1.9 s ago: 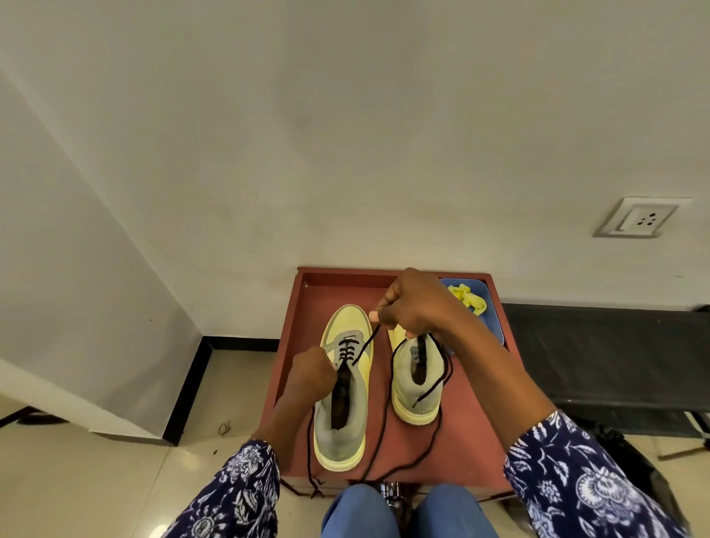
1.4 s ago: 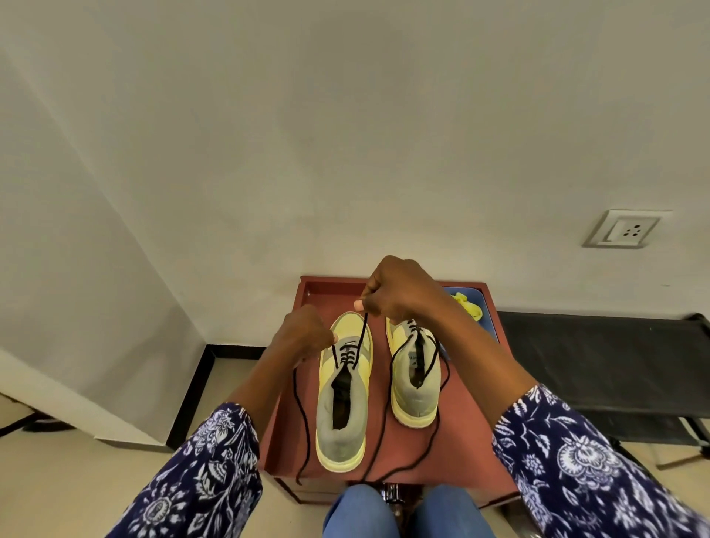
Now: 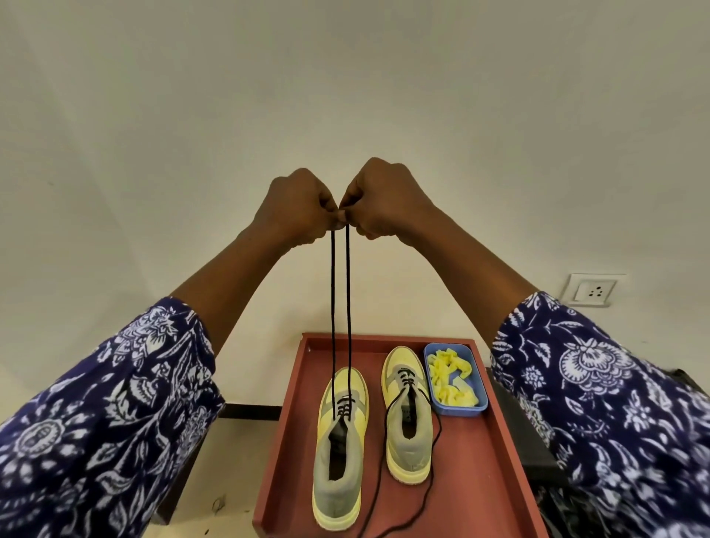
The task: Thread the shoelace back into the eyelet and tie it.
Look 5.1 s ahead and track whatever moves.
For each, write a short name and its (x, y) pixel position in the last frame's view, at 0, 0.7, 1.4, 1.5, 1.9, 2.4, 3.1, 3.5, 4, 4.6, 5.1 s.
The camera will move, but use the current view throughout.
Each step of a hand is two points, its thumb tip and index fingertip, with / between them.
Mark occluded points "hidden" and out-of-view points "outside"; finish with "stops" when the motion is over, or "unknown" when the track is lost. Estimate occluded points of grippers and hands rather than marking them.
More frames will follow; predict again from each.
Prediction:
left hand: (343, 216)/(333, 219) (343, 183)/(338, 182) (344, 177)/(347, 176) (343, 176)/(347, 177) (345, 180)/(348, 180) (320, 263)/(322, 264) (302, 404)/(299, 419) (323, 417)/(317, 434) (334, 411)/(332, 405) (341, 405)/(350, 397) (342, 404)/(346, 409)
right hand: (346, 212)/(342, 213) (346, 178)/(348, 183) (349, 176)/(351, 175) (349, 177)/(351, 175) (350, 180)/(353, 179) (376, 255)/(377, 261) (371, 380)/(374, 395) (359, 403)/(355, 413) (363, 395)/(352, 383) (349, 391)/(327, 366) (351, 408)/(337, 381)

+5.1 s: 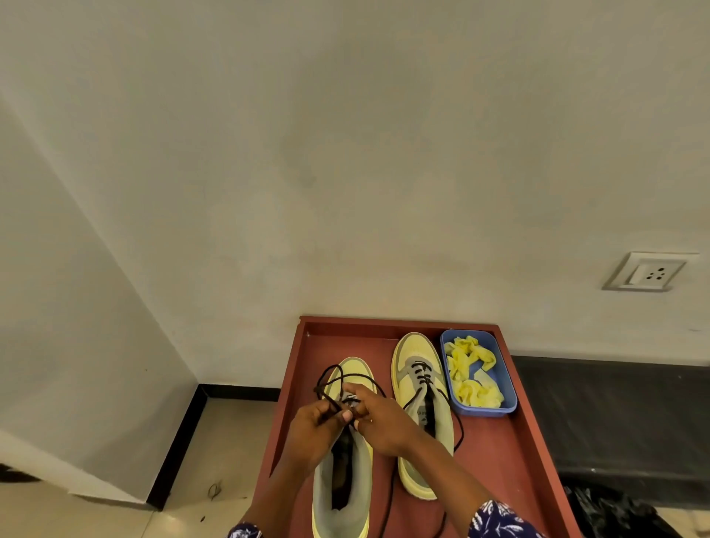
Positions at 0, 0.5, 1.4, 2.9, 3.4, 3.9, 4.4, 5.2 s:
black shoelace: (345, 404) (348, 406) (350, 411) (349, 413) (349, 415) (344, 415) (347, 418) (349, 420)
left hand: (347, 411)/(352, 417) (343, 408)/(350, 412) (336, 412)/(344, 417) (335, 415)/(325, 423) (335, 416)/(331, 417) (334, 416)/(331, 414) (326, 418)/(325, 420) (333, 419)/(340, 419)
right hand: (358, 418)/(341, 383) (347, 417)/(359, 437) (365, 415)/(350, 392) (430, 350)/(427, 348) (384, 420)/(400, 442) (355, 422)/(348, 421) (381, 418)/(383, 418) (362, 420)/(359, 418)

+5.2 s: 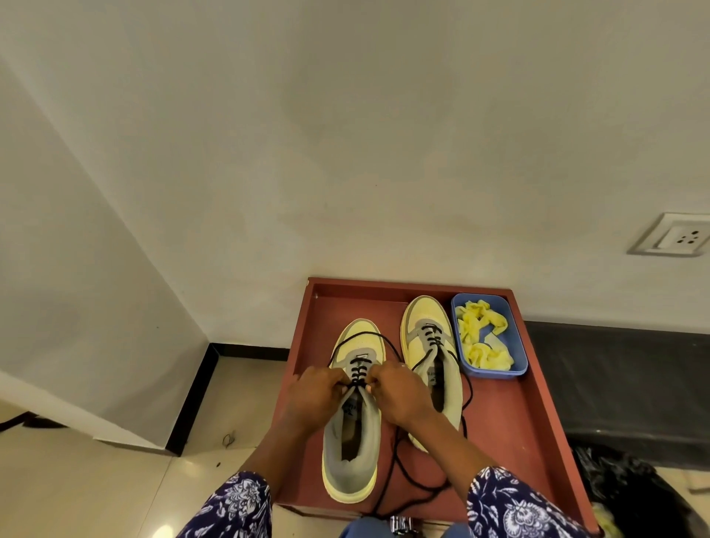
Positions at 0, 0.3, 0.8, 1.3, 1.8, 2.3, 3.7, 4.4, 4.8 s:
black shoelace: (358, 378) (358, 379) (359, 382) (359, 381) (359, 380) (358, 374) (359, 362) stops
left hand: (343, 377)/(350, 377) (345, 375)/(346, 373) (338, 379)/(341, 382) (338, 382)/(342, 387) (341, 376)/(335, 396) (341, 361)/(352, 370) (353, 365)/(360, 375) (355, 362)/(358, 375) (360, 376)/(358, 388)
right hand: (372, 379)/(369, 376) (377, 378)/(374, 372) (377, 383)/(375, 376) (380, 385)/(378, 384) (368, 374)/(384, 402) (364, 369)/(358, 376) (357, 372)/(356, 373) (363, 374)/(358, 372) (363, 367)/(359, 364)

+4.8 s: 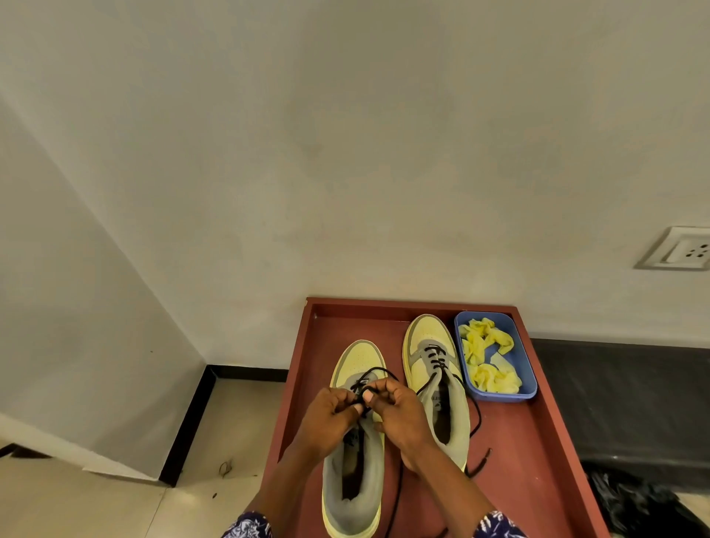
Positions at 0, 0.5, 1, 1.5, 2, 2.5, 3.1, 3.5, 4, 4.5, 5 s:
black shoelace: (362, 394) (360, 392) (359, 398) (357, 400) (359, 397) (360, 399) (358, 408) stops
left hand: (361, 403)/(358, 416) (359, 400)/(364, 410) (368, 419)/(353, 395) (365, 416)/(349, 414) (359, 402)/(354, 423) (354, 411)/(353, 420) (315, 407)/(316, 415) (321, 414)/(322, 413) (331, 417)/(329, 424) (331, 410)/(324, 421) (326, 390)/(313, 407)
right hand: (363, 394)/(359, 391) (363, 389)/(359, 386) (367, 388)/(363, 388) (365, 391)/(360, 393) (367, 394)/(361, 395) (369, 395)/(363, 400) (386, 403)/(384, 412) (384, 411)/(374, 406) (398, 398)/(390, 403) (382, 394)/(384, 402) (395, 380)/(408, 401)

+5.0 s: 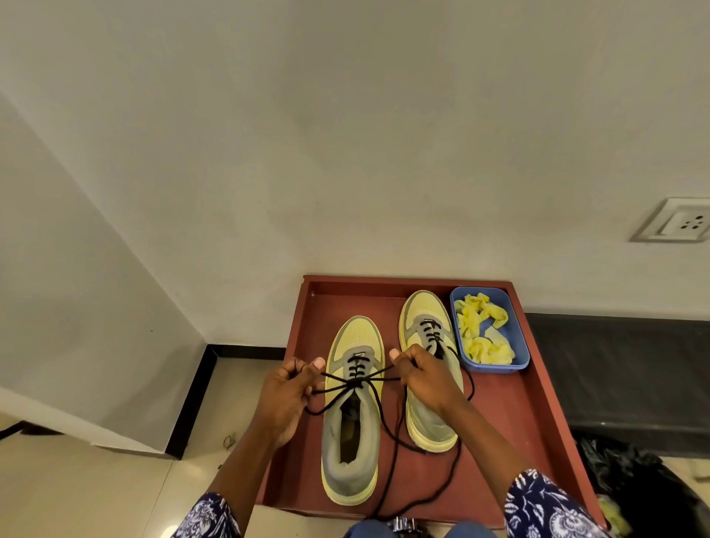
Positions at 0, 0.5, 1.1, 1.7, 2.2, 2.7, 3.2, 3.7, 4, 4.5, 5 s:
left hand: (323, 363)/(311, 378) (318, 367)/(301, 383) (314, 371)/(297, 390) (315, 373)/(302, 391) (341, 393)/(344, 381) (343, 379)/(343, 374) (346, 388)/(339, 386) (333, 385)/(336, 391) (336, 382)/(335, 383) (342, 391)/(341, 380) (341, 411)/(321, 387)
right hand: (390, 352)/(403, 372) (398, 350)/(416, 367) (413, 349)/(422, 357) (398, 363)/(412, 364) (392, 387)/(380, 383) (374, 378)/(367, 375) (378, 383)/(372, 375) (375, 383)/(370, 369) (375, 385)/(372, 366) (369, 384)/(360, 360) (358, 413)/(380, 380)

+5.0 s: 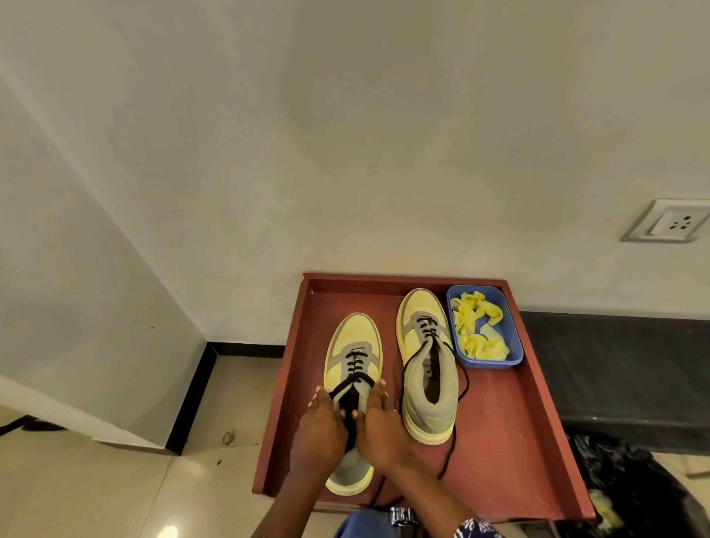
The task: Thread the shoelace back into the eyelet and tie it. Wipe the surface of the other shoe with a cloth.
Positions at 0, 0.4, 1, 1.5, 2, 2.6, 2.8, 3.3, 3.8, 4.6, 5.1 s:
yellow and grey sneaker: (352, 403) (350, 403) (333, 375) (326, 358) stops
yellow and grey sneaker: (428, 366) (428, 366) (428, 366) (428, 366) (428, 366) (427, 366) (427, 366) (421, 372) (417, 395) stops
black shoelace: (355, 375) (355, 375) (336, 351) (329, 336) (328, 335) stops
left hand: (339, 404)/(320, 381) (338, 419)/(331, 425) (310, 387)/(310, 393) (302, 369)/(302, 375) (312, 370)/(294, 367) (409, 363)/(394, 350) (433, 380)/(418, 376) (413, 396)/(404, 381) (408, 425)/(400, 408) (448, 382)/(448, 370) (490, 355)/(491, 343)
right hand: (355, 406)/(377, 375) (362, 419)/(382, 403) (351, 391)/(358, 374) (344, 372)/(348, 359) (332, 364)/(350, 354) (446, 349)/(449, 333) (444, 379)/(454, 358) (441, 395)/(445, 371) (437, 423)/(440, 397) (460, 384)/(452, 388) (503, 345)/(508, 335)

